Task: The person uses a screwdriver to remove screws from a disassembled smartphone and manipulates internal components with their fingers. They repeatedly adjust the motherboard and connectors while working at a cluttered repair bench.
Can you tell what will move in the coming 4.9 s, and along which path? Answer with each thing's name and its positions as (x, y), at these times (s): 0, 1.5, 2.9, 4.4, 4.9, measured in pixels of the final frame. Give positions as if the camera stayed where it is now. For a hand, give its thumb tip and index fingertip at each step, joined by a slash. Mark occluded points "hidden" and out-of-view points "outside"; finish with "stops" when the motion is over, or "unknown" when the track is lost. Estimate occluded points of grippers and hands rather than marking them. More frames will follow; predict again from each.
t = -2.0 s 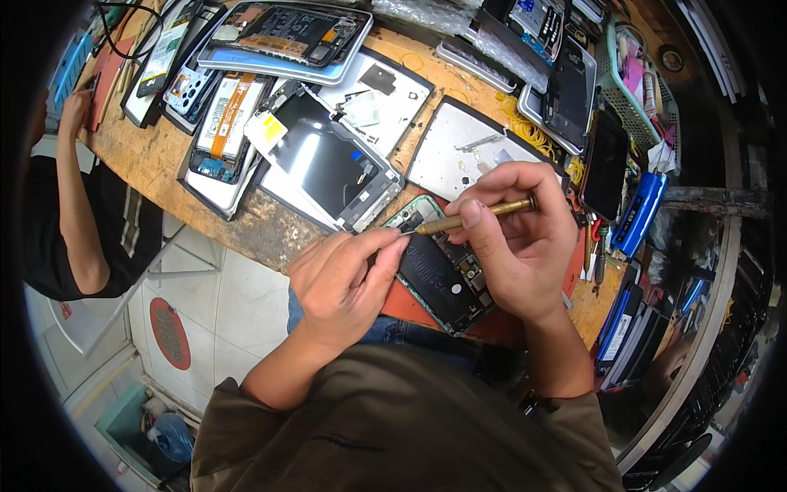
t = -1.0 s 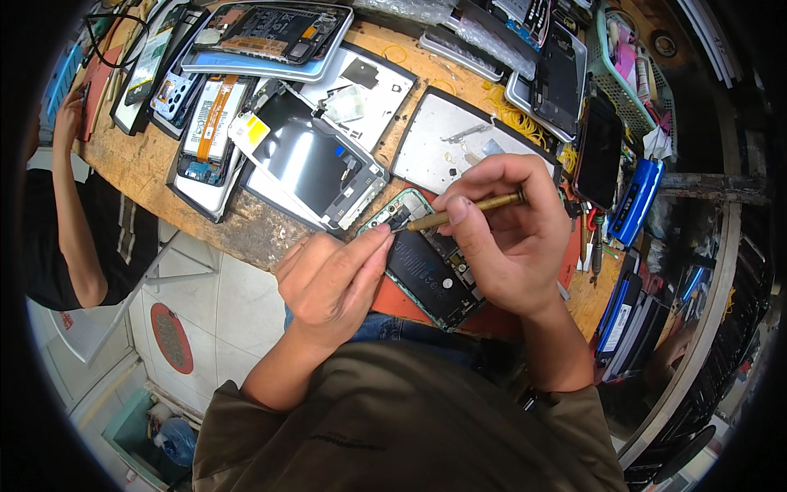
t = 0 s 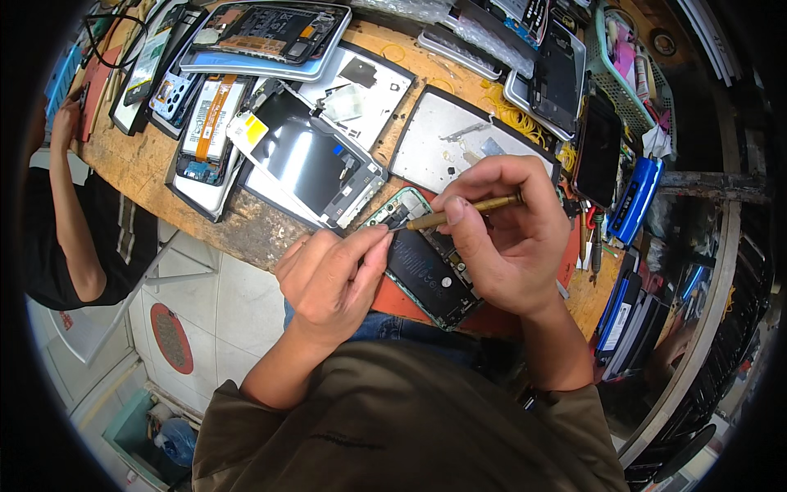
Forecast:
brass precision screwdriver: (457, 213) (502, 328) hidden (457, 325) (491, 332)
left hand: (380, 236)/(377, 227) (422, 343)/(421, 347) (399, 330)/(401, 327) (409, 313)/(413, 313) (420, 313)/(427, 309)
right hand: (447, 206)/(458, 171) (488, 314)/(497, 315) (457, 344)/(449, 319) (481, 327)/(472, 331) (481, 324)/(515, 343)

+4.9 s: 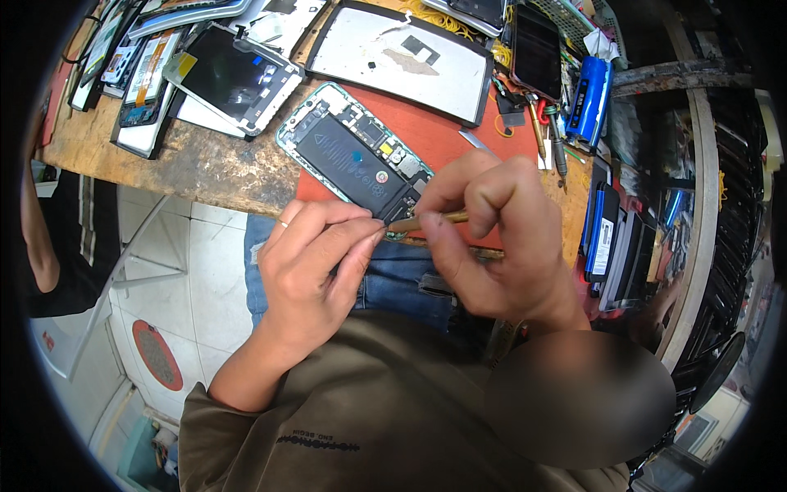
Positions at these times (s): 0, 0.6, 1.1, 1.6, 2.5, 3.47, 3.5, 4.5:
brass precision screwdriver: (443, 219) (432, 196) (432, 198) (431, 198) (445, 193) (411, 230) (411, 230) (405, 224)
left hand: (368, 236)/(371, 224) (325, 204)/(322, 194) (331, 207)/(324, 206) (327, 195)/(315, 201) (380, 212)/(366, 206) (380, 219)/(369, 212) (380, 220)/(368, 212) (373, 213)/(373, 195)
right hand: (431, 218)/(473, 221) (441, 182)/(469, 196) (439, 186)/(465, 199) (434, 186)/(456, 196) (462, 205)/(470, 189) (424, 220)/(451, 228) (425, 218)/(453, 230) (419, 213)/(438, 221)

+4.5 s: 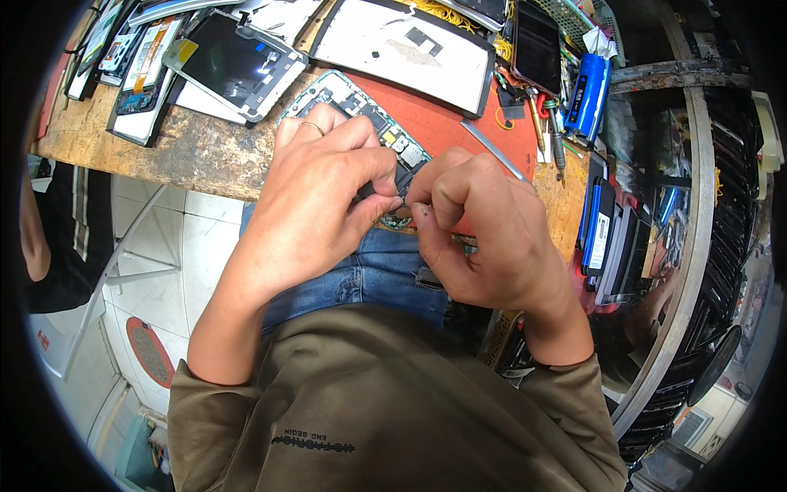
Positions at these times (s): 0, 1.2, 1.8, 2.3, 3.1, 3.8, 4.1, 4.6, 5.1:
brass precision screwdriver: (408, 212) hidden (472, 179) stops
right hand: (421, 201)/(443, 208) (422, 224)/(386, 175) (468, 175)/(475, 136) (463, 177)/(470, 139) (468, 175)/(474, 135) stops

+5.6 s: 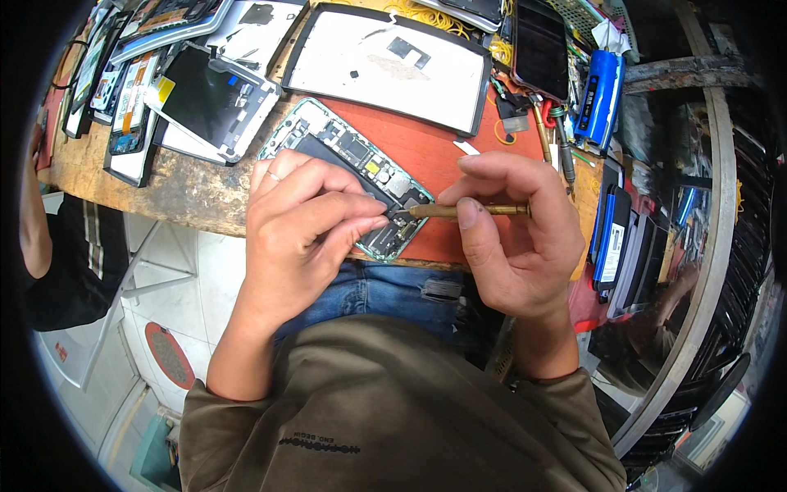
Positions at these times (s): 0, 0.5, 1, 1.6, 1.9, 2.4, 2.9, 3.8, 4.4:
brass precision screwdriver: (462, 210) (460, 212) (461, 223) (427, 225) (409, 226) (422, 225) (457, 217) (370, 63) (392, 112)
left hand: (372, 223)/(372, 207) (373, 225)/(375, 212) (369, 216)/(371, 206) (369, 211)/(366, 205) (368, 212)/(358, 210) (369, 225)/(375, 215) (375, 230)/(382, 216) (307, 207)/(301, 196) (315, 175)/(302, 167)
right hand: (458, 203)/(462, 159) (455, 204)/(457, 160) (462, 215)/(449, 176) (420, 245)/(403, 203) (420, 248)/(396, 200) (448, 245)/(434, 232) (460, 237)/(494, 226) (364, 70)/(395, 56) (399, 118)/(450, 100)

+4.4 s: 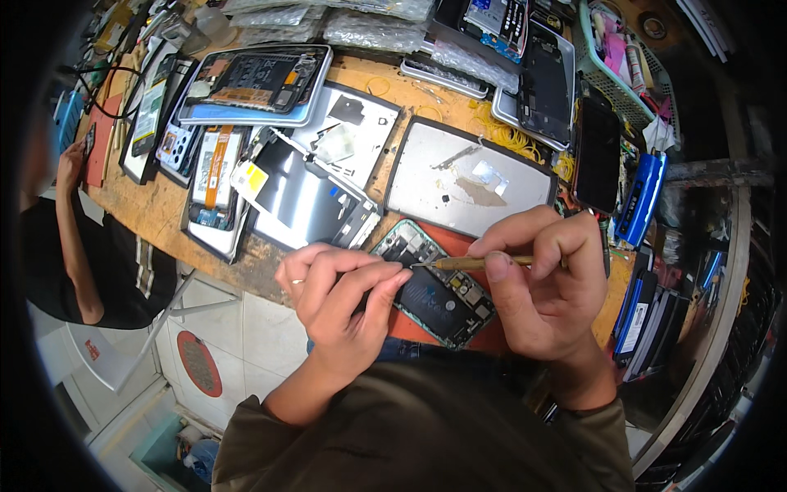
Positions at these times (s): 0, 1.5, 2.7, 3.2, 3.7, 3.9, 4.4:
brass precision screwdriver: (484, 262) (478, 365) (481, 329) stops
left hand: (402, 274)/(392, 269) (413, 333)/(412, 330) (402, 319)/(400, 317) stops
right hand: (488, 262)/(530, 264) (474, 355)/(499, 376) (496, 337)/(510, 343) (495, 340)/(506, 345) (494, 335)/(487, 329) (490, 336)/(490, 321) (493, 339)/(488, 311)

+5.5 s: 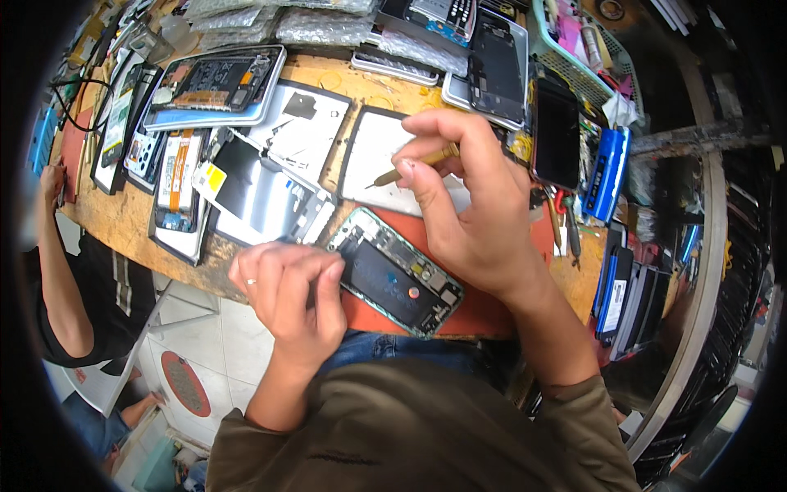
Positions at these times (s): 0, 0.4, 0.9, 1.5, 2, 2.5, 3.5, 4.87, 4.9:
brass precision screwdriver: (416, 165) (410, 188) (418, 213) (407, 225) (410, 227) (413, 219) (430, 335) (430, 345) (432, 346)
left hand: (333, 261)/(329, 263) (338, 273)/(329, 267) (347, 270)/(338, 254) (349, 259)/(340, 252) (351, 262)/(341, 255) (329, 266)/(320, 261) (385, 270)/(378, 273) (397, 275)/(386, 278) (397, 276)/(386, 278)
right hand: (408, 161)/(409, 120) (408, 191)/(410, 154) (413, 206)/(423, 172) (407, 215)/(410, 184) (398, 223)/(406, 187) (406, 212)/(409, 175) (440, 327)/(435, 328) (438, 349)/(427, 323) (440, 346)/(427, 321)

